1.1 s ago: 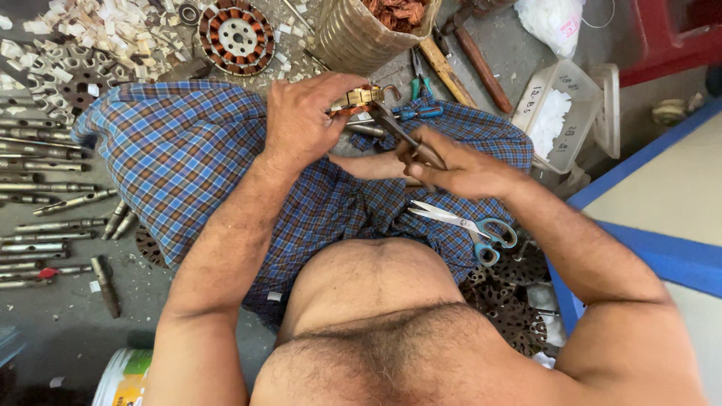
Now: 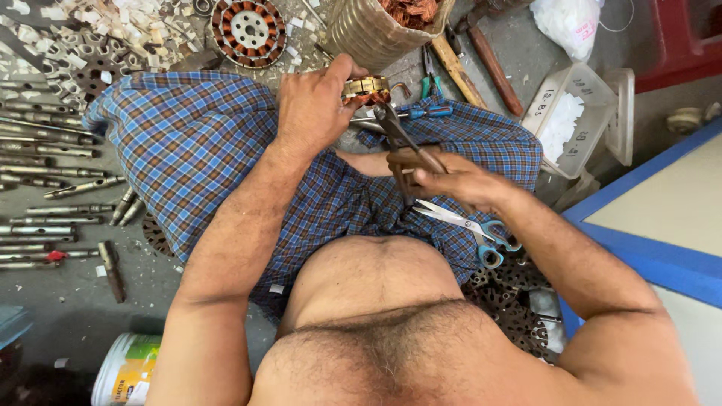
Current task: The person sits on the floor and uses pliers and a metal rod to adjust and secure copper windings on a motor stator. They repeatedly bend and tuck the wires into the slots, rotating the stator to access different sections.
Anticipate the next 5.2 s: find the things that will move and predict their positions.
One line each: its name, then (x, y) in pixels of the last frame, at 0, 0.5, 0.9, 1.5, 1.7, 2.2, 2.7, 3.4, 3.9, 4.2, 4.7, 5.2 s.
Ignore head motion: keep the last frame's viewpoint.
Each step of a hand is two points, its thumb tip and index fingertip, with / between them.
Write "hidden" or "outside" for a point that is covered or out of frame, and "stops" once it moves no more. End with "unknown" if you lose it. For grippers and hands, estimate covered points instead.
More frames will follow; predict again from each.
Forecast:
large steel pliers: (404, 147) (405, 142) (412, 142) (406, 133) (408, 139) (405, 139) (412, 137) (411, 137) (404, 145) (410, 140) (412, 134) (408, 146)
left hand: (361, 100)/(354, 72) (351, 90)/(362, 81) (344, 98)/(361, 87) (370, 94)/(364, 61) (367, 93)/(364, 61) (368, 95)/(372, 74) (358, 102)/(373, 83) (375, 94)/(370, 58) (372, 96)/(368, 67) (368, 96)/(372, 76) (365, 103)/(371, 77) (373, 98)/(366, 65)
right hand: (416, 175)/(399, 161) (417, 174)/(403, 166) (413, 175)/(415, 147) (396, 162)/(407, 153) (411, 159)/(410, 158) (417, 172)/(402, 165) (414, 169)/(418, 154) (403, 165)/(414, 161) (414, 182)/(395, 161) (426, 164)/(404, 154) (413, 162)/(419, 142) (395, 164)/(404, 166)

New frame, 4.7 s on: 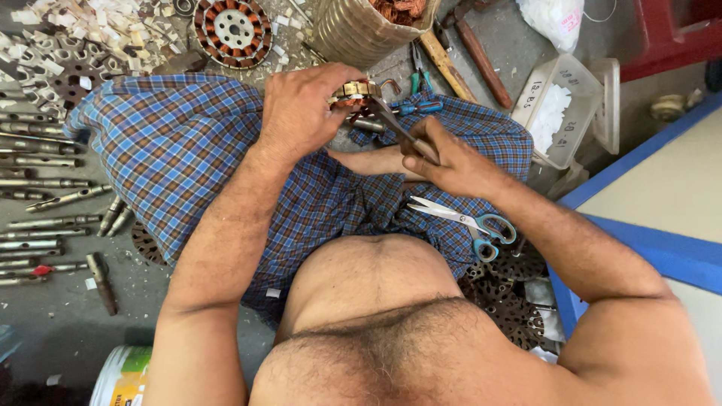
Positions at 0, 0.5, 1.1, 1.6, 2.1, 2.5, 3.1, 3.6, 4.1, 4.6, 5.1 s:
motor stator with frayed copper windings: (350, 95) (348, 99) (345, 94) (349, 103) (352, 103) (345, 67) (335, 71) (337, 85) (340, 90) stops
large steel pliers: (402, 134) (399, 146) (392, 154) (402, 142) (400, 144) (379, 137) (405, 147) (408, 134) (414, 130) (397, 134) (393, 154)
left hand: (353, 105)/(357, 79) (360, 100)/(351, 67) (354, 97)/(351, 69) (356, 110)/(360, 86) (362, 113)/(361, 75) (354, 84)/(340, 37) (344, 83)/(331, 38) (347, 101)/(350, 61) (351, 107)/(351, 64) stops
right hand: (404, 162)/(410, 141) (386, 165)/(395, 166) (405, 183)/(385, 165) (414, 161)/(399, 158) (398, 159)/(391, 169) (371, 165)/(383, 169) (419, 186)/(389, 162) (432, 153)/(401, 140) (418, 159)/(416, 144) (383, 156)/(395, 159) (413, 190)/(387, 177)

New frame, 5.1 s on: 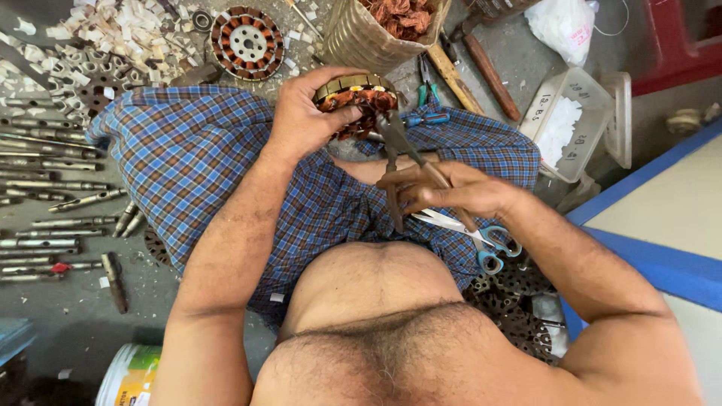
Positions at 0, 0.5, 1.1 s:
motor stator with frayed copper windings: (354, 101) (354, 104) (362, 117)
large steel pliers: (405, 161) (412, 149) (422, 150)
left hand: (360, 115)/(361, 75) (363, 118)/(372, 85) (364, 131)/(374, 99)
right hand: (424, 197)/(398, 184) (430, 171)/(409, 169) (431, 176)/(425, 172)

